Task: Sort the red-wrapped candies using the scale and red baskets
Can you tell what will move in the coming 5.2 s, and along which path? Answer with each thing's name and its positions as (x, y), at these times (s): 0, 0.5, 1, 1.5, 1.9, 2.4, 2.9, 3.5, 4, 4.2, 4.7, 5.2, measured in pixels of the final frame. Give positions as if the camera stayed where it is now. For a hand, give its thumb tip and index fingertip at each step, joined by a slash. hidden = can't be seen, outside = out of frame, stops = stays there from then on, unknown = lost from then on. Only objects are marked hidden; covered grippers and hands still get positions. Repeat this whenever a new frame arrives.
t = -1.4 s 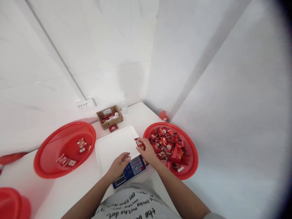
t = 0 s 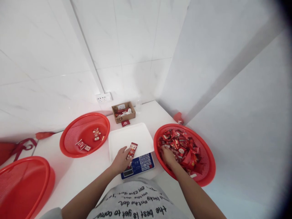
red candy packet with gold and white pattern: hidden (147, 147) (146, 149) (145, 152) (144, 152) (147, 152) (146, 151) (147, 150) (146, 149) (147, 149) (148, 151) (147, 151)
left hand: (131, 158)/(131, 149) (145, 149)/(146, 148) (143, 146)/(143, 151) (146, 150)/(144, 155) (146, 151)/(145, 155) (144, 146)/(144, 155) (144, 148)/(143, 152) (147, 154)/(147, 156) (148, 153)/(149, 157) (146, 152)/(145, 160) (146, 158)/(146, 161) (148, 159)/(150, 158)
right hand: (162, 150)/(160, 149) (151, 141)/(148, 141) (144, 146)/(146, 152) (147, 145)/(145, 156) (145, 148)/(143, 156) (143, 153)/(147, 156) (143, 152)/(143, 154) (146, 150)/(141, 152) (145, 152)/(141, 154) (144, 152)/(142, 157) (144, 153)/(142, 153) (143, 155)/(141, 156)

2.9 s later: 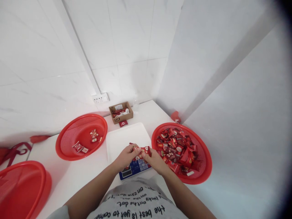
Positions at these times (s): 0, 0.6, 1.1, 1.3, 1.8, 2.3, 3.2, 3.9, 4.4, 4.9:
red candy packet with gold and white pattern: (143, 151) (144, 150) (144, 149) (144, 149) (146, 151) (144, 152) (140, 153) (141, 160) (142, 160) (140, 163)
left hand: (141, 148)/(141, 152) (144, 154)/(144, 157) (145, 153)/(146, 157) (143, 152)/(143, 160) (143, 158)/(144, 161) (146, 159)/(147, 158) (144, 156)/(143, 158) (148, 167)/(148, 169) (144, 160)/(142, 172) (146, 165)/(146, 173)
right hand: (141, 152)/(141, 154) (143, 150)/(138, 152) (142, 152)/(138, 155) (141, 152)/(140, 157) (141, 153)/(139, 154) (140, 155)/(138, 156) (137, 165)/(133, 158) (140, 174)/(134, 166) (143, 165)/(140, 170) (141, 170)/(140, 173)

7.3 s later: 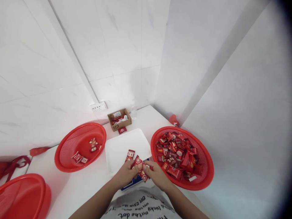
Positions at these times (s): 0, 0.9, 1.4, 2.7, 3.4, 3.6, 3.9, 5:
left hand: (143, 164)/(139, 172) (141, 161)/(143, 176) (140, 162)/(143, 176) (143, 164)/(143, 172) (142, 166)/(140, 166) stops

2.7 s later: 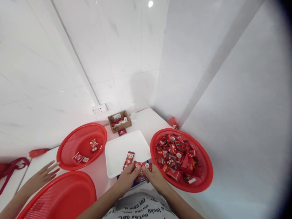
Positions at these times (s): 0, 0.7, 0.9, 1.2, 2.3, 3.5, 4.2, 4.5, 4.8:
left hand: (142, 165)/(143, 172) (141, 167)/(139, 167) (142, 169)/(140, 167) (143, 170)/(141, 168) (142, 168)/(140, 166) (144, 168)/(140, 172) (142, 165)/(138, 172) (143, 167)/(141, 174) (144, 167)/(142, 175)
right hand: (142, 165)/(142, 177) (141, 164)/(144, 169) (142, 164)/(143, 168) (143, 165)/(146, 170) (142, 168)/(141, 168) (138, 178)/(137, 181) (139, 176)/(139, 180) (142, 171)/(143, 179) (143, 171)/(140, 179)

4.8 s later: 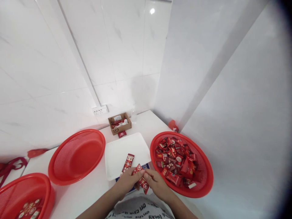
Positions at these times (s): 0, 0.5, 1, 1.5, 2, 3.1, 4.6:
red candy packet with gold and white pattern: (141, 175) (142, 175) (145, 173) (143, 173) (141, 172) (145, 171) (132, 187)
left hand: (145, 170)/(142, 178) (147, 174)/(144, 179) (141, 167)/(145, 177) (148, 178)/(144, 185) (147, 177)/(146, 182) (142, 166)/(144, 182) (130, 183)/(126, 188)
right hand: (143, 173)/(140, 182) (143, 179)/(141, 182) (143, 175)/(141, 181) (144, 173)/(141, 185) (147, 170)/(143, 182) (142, 176)/(142, 180) (124, 195)/(128, 199)

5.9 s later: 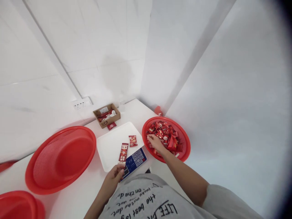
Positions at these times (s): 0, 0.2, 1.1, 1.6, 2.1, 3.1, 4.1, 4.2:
dark red candy with white lettering: hidden hidden hidden hidden hidden (140, 146) (115, 144) (115, 144)
left hand: (125, 169)/(126, 168) (131, 162)/(130, 161) (137, 154)/(136, 154) (135, 158)/(133, 158) (134, 159)/(133, 159) (123, 148)/(122, 154) (119, 149)/(118, 147) (121, 149)/(120, 148)
right hand: (147, 137)/(146, 137) (149, 140)/(148, 137) (152, 144)/(148, 139) (152, 143)/(147, 139) (155, 136)/(154, 136) (136, 148)/(139, 153) (130, 149)/(131, 153) (130, 149)/(130, 152)

